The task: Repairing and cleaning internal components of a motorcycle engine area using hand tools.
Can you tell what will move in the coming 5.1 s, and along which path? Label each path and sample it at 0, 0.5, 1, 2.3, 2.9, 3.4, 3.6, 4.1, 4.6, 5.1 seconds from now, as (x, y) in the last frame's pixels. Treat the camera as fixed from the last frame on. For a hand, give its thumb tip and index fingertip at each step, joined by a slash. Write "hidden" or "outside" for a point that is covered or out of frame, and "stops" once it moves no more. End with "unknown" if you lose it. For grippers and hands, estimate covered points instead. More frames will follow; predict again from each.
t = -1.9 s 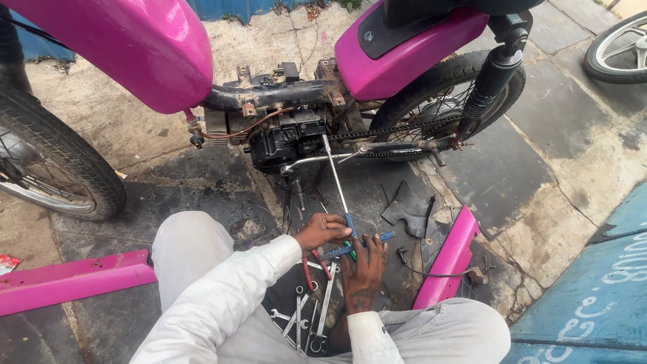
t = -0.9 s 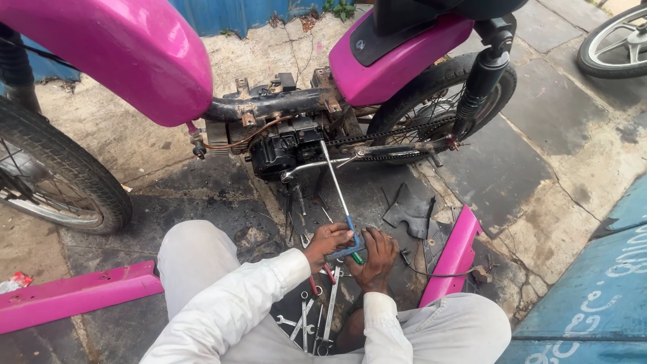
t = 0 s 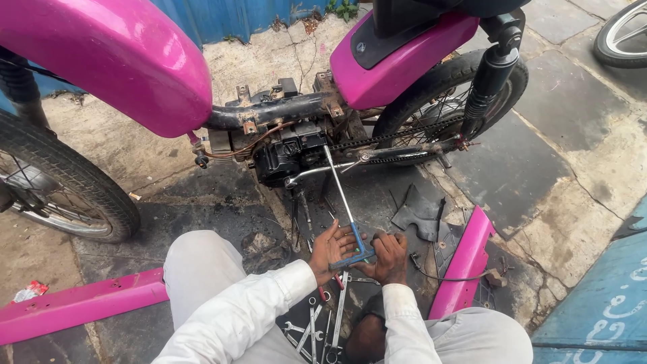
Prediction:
T-handle socket wrench with blue grip: (348, 210) (345, 213) (351, 210) (364, 211) (357, 204) (339, 221) (309, 233) (309, 247) (306, 233) (307, 231)
left hand: (334, 219)/(358, 230) (333, 220)/(339, 206) (395, 261)/(383, 244) (439, 228)/(436, 229) (403, 231)/(389, 218) (328, 236)/(329, 236) (324, 244)/(330, 238) (317, 268)/(313, 254) (314, 251)/(312, 235) (314, 250)/(313, 232)
right hand: (346, 263)/(373, 244) (345, 267)/(373, 258) (362, 251)/(368, 248) (379, 259)/(372, 250) (367, 249)/(368, 240) (363, 252)/(352, 258) (336, 260)/(331, 264) (304, 280)/(306, 270) (307, 266)/(312, 254) (307, 264)/(314, 252)

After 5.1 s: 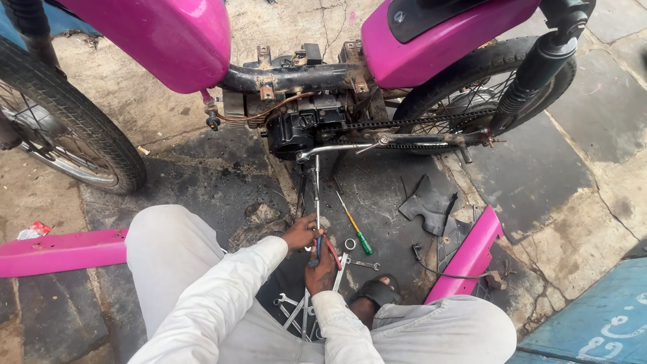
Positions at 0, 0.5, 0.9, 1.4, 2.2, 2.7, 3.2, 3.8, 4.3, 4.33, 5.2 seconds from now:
left hand: (323, 232)/(323, 213) (322, 230)/(318, 211) (323, 230)/(319, 211) (322, 231)/(319, 213) (327, 234)/(320, 216) (328, 233)/(328, 235) (328, 233)/(328, 233) (325, 227)/(329, 233) (313, 209)/(325, 214) (314, 209)/(325, 214) (318, 278)/(334, 233)
right hand: (315, 246)/(323, 234) (316, 245)/(327, 233) (316, 247)/(326, 232) (312, 253)/(328, 233) (333, 237)/(322, 238) (341, 244)/(327, 248) (353, 248)/(333, 250) (325, 248)/(336, 251) (319, 246)/(331, 258) (320, 246)/(331, 258) (326, 247)/(336, 243)

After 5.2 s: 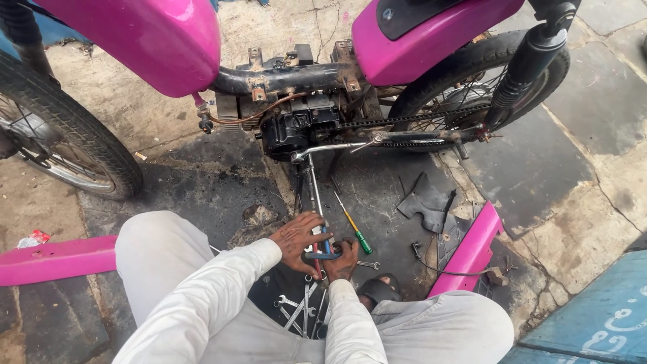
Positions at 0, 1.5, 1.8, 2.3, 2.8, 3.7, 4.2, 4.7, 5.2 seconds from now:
T-handle socket wrench with blue grip: (319, 207) (329, 208) (326, 205) (321, 204) (325, 198) (334, 202) (333, 201) (340, 241) (362, 243)
left hand: (315, 280)/(331, 235) (354, 271)/(351, 247) (368, 239)/(345, 236) (364, 262)/(334, 248) (369, 229)/(356, 237) (386, 231)/(377, 231) (388, 236)/(375, 230) (256, 239)/(258, 228) (255, 243)/(269, 228)
right hand: (324, 248)/(334, 244) (331, 246)/(337, 241) (334, 244)/(342, 237) (354, 246)/(359, 242) (366, 273)/(368, 271) (351, 255)/(346, 258) (349, 237)/(341, 240) (355, 265)/(342, 268) (361, 269)/(345, 263)

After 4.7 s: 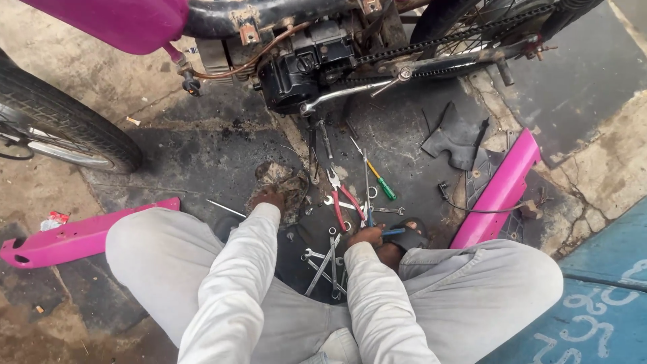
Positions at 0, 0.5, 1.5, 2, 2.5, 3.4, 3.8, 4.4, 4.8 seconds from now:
T-handle socket wrench with blue grip: (367, 197) (388, 195) (383, 225) stops
long screwdriver with orange handle: (231, 210) (231, 210) (231, 210) (231, 210) (223, 238) (247, 251) (217, 234) (271, 265) (353, 185)
dirty cloth rag: (280, 187) (269, 189) (223, 156) (261, 176) (238, 166) (214, 149) (316, 190) (234, 157) (269, 175)
left hand: (279, 207)/(279, 194) (279, 211)/(290, 193) (253, 180)/(250, 164) (243, 161)/(244, 156) (223, 155)/(212, 125) (184, 153)/(205, 134) (314, 193)/(309, 171) (196, 153)/(201, 149) (226, 151)/(242, 147)
right hand: (386, 221)/(372, 224) (391, 222)/(374, 218) (388, 158)/(378, 166) (274, 248)/(265, 244) (281, 241)/(281, 226) (332, 231)/(317, 214) (323, 227)/(312, 206) (336, 227)/(335, 225) (359, 188)/(359, 187)

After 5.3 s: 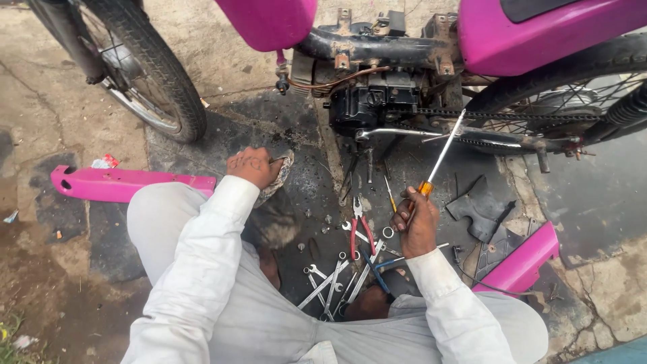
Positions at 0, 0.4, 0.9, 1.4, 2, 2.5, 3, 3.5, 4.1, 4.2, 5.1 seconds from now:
long screwdriver with orange handle: (434, 172) (421, 171) (383, 162) (379, 159) stops
dirty cloth rag: (275, 197) (207, 187) (202, 193) (197, 200) stops
left hand: (284, 164)/(273, 166) (247, 173)/(245, 166) (376, 159)/(375, 149) (376, 168)/(379, 146) (376, 163)/(377, 146) (379, 168)/(378, 168) (377, 171)/(378, 166) (376, 171)/(375, 169) stops
right hand: (411, 192)/(405, 198) (419, 187)/(397, 192) (377, 186)/(378, 181) (378, 186)/(380, 175) (386, 179)/(370, 180) (371, 180)/(386, 164) (375, 186)/(380, 175) (381, 183)/(364, 190) (372, 184)/(383, 174) (381, 185)/(379, 173) (370, 186)/(384, 170)

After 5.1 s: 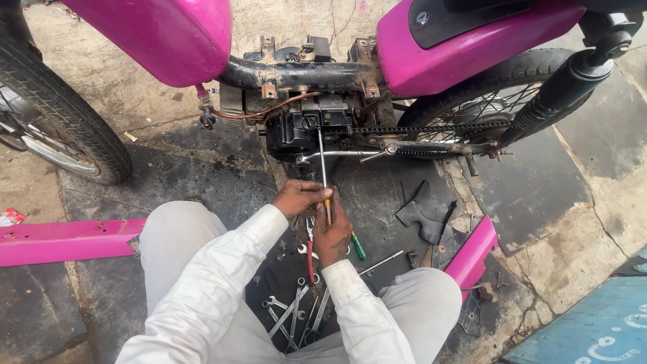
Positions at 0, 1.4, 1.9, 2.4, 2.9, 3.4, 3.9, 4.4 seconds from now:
right hand: (321, 206)/(333, 188) (331, 203)/(324, 190) (319, 208)/(332, 189) (336, 204)/(321, 206) (325, 207)/(334, 193) (334, 206)/(329, 192) (343, 206)/(327, 204) (334, 207)/(325, 201)

